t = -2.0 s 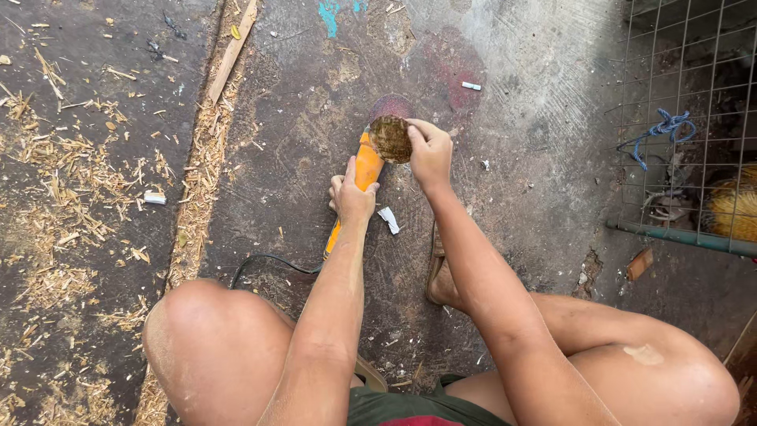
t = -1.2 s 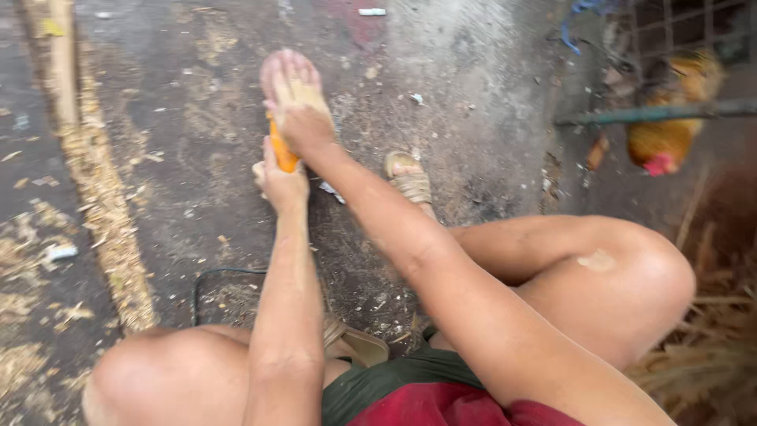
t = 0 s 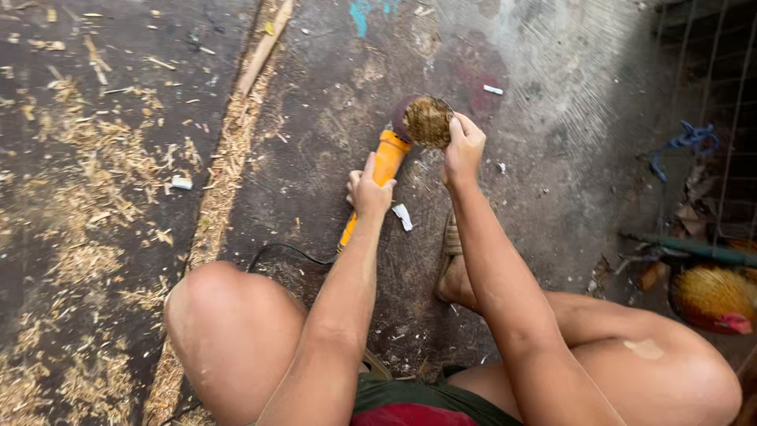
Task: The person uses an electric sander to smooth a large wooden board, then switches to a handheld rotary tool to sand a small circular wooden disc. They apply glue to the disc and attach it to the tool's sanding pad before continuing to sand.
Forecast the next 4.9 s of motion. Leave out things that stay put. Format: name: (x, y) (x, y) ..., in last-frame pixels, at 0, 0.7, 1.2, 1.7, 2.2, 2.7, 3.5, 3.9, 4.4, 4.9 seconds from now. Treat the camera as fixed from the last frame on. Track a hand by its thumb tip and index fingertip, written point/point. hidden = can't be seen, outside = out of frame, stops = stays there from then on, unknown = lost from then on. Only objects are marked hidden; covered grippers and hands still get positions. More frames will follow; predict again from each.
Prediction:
orange angle grinder with sanding pad: (386, 166) (385, 170) (384, 168) (374, 174) (377, 178) (354, 181) (354, 181) (354, 181) hidden hidden
small round wooden disc: (429, 122) (414, 122) (398, 142) (462, 136) (466, 118) (466, 118) (466, 118) hidden hidden hidden
left hand: (393, 181)/(370, 151) (394, 188)/(371, 157) (393, 182)/(373, 155) (383, 195)/(354, 173) (396, 209)/(354, 180) (340, 376)/(279, 323) outside outside outside outside
right hand: (448, 116)/(436, 107) (399, 136)/(421, 113) (393, 149)/(394, 141) (464, 135)/(453, 124) (457, 157)/(441, 159) (617, 197)/(607, 237) (548, 331)/(589, 332) outside unknown

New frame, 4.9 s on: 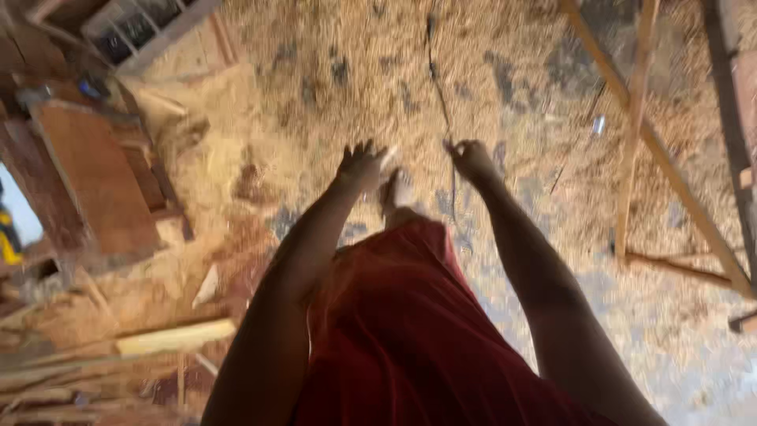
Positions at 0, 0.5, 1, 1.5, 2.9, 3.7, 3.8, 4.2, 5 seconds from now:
left hand: (391, 176)/(389, 143) (402, 38)/(391, 13) outside outside outside outside outside outside outside
right hand: (445, 142)/(455, 155) (363, 82)/(338, 19) outside outside outside outside outside outside outside

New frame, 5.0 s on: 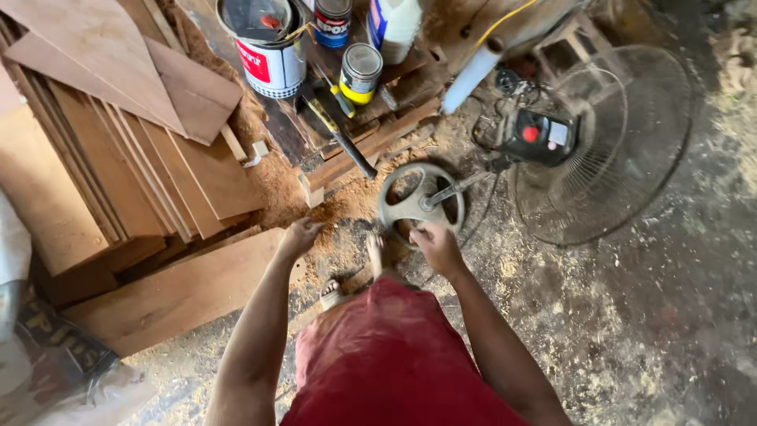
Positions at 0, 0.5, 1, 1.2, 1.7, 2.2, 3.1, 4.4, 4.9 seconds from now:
metal scraper with red putty blob: (260, 14) (260, 14) (260, 14) (260, 14) (244, 17) (249, 41) outside outside outside
plain dark metal scraper blade: hidden hidden hidden hidden hidden hidden (250, 50) (253, 41) (252, 30)
putty knife with yellow handle: hidden (384, 98) (384, 98) (384, 98) (384, 98) (384, 98) (384, 98) (384, 55) (382, 33)
left hand: (327, 223)/(321, 223) (289, 181)/(287, 183) (298, 179)/(298, 180) (263, 131)/(260, 130) (240, 44)/(209, 40) (225, 56)/(220, 64) (325, 16)/(326, 22) (256, 49)/(235, 55) (254, 35)/(249, 42)
right hand: (412, 231)/(413, 236) (373, 86)/(381, 74) (371, 101)/(377, 87) (371, 97)/(377, 86) (364, 101)/(372, 86) (365, 103)/(374, 89) (367, 93)/(379, 81) (393, 69)/(391, 64) (385, 52)/(384, 51)

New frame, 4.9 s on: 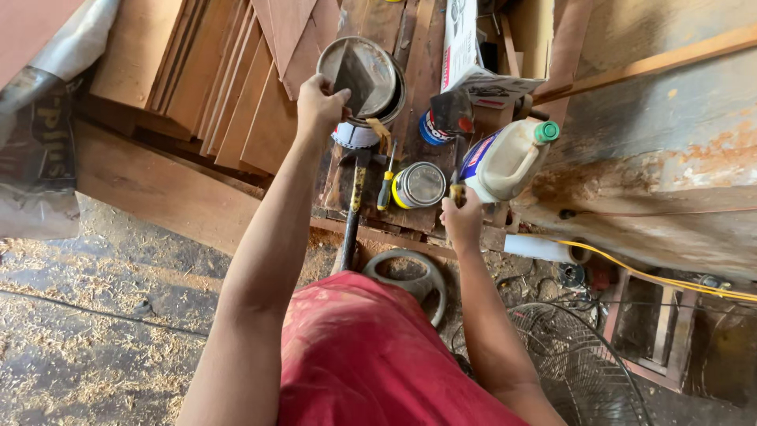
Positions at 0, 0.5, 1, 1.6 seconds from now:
plain dark metal scraper blade: (352, 83) (264, 188) (176, 241) (36, 319)
putty knife with yellow handle: (457, 182) (382, 188) (227, 253) (121, 298)
left hand: (348, 90)/(339, 91) (265, 212)/(271, 189) (186, 264)/(169, 238) (58, 341)/(33, 316)
right hand: (447, 197)/(448, 193) (381, 207)/(377, 185) (225, 291)/(196, 263) (103, 344)/(73, 321)

